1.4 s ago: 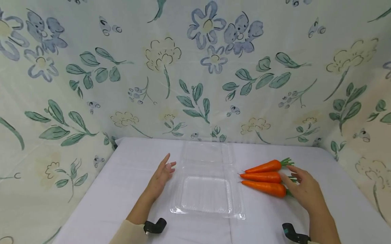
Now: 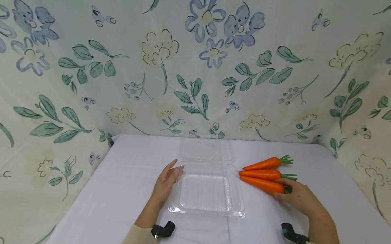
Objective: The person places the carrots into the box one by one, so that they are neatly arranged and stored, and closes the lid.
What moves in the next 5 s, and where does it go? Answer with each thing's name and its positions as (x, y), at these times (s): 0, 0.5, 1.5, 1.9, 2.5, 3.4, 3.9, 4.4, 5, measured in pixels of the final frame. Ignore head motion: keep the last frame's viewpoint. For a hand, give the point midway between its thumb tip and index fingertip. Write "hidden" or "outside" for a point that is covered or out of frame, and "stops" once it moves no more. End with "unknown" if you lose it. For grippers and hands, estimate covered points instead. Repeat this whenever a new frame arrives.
orange carrot with green top: (268, 186) (269, 178) (226, 187) (214, 197) (210, 202) stops
right hand: (278, 188) (282, 181) (237, 188) (226, 199) (223, 199) (278, 174) (281, 178) stops

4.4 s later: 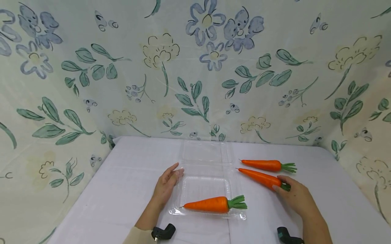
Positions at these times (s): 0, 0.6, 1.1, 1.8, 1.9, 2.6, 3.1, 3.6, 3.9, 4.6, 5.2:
orange carrot with green top: (265, 180) (267, 179) (266, 171) (256, 172) (255, 172) (239, 176) (228, 181) (220, 187) (215, 190) (211, 192) (211, 192)
right hand: (280, 182) (281, 181) (281, 175) (270, 175) (269, 175) (252, 178) (241, 182) (232, 186) (227, 189) (223, 192) (224, 188)

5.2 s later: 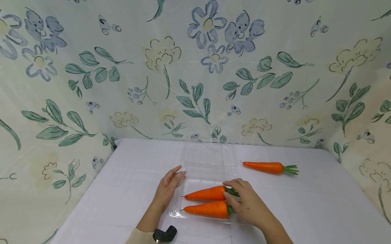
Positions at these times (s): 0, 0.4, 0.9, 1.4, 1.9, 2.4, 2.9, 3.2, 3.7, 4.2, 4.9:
orange carrot with green top: (269, 167) (269, 167) (269, 168) (268, 167) (268, 167) (266, 171) (270, 162) (251, 161) (226, 172) (218, 179) (216, 182)
right hand: (225, 190) (232, 184) (281, 167) (286, 168) (284, 171) (282, 171) (284, 163) (264, 162) (239, 170) (229, 176) (232, 173)

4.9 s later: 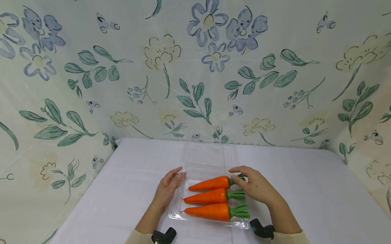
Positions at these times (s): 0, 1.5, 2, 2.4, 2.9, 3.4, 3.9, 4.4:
right hand: (233, 175) (234, 170) (235, 170) (236, 168) (238, 165) (238, 165) (236, 165) (240, 161)

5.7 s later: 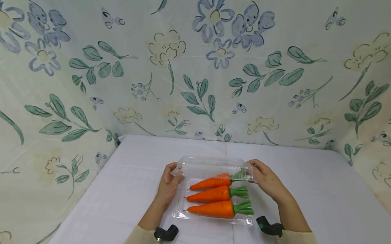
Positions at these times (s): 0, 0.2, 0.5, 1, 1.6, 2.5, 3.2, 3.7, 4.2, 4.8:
clear plastic clamshell box: (213, 190) (214, 190) (213, 191) (213, 188) (213, 185) (212, 183) (214, 174) (213, 170) stops
right hand: (248, 165) (248, 169) (246, 173) (247, 173) (246, 169) (246, 167) (249, 168) (248, 170) (248, 174) (245, 177)

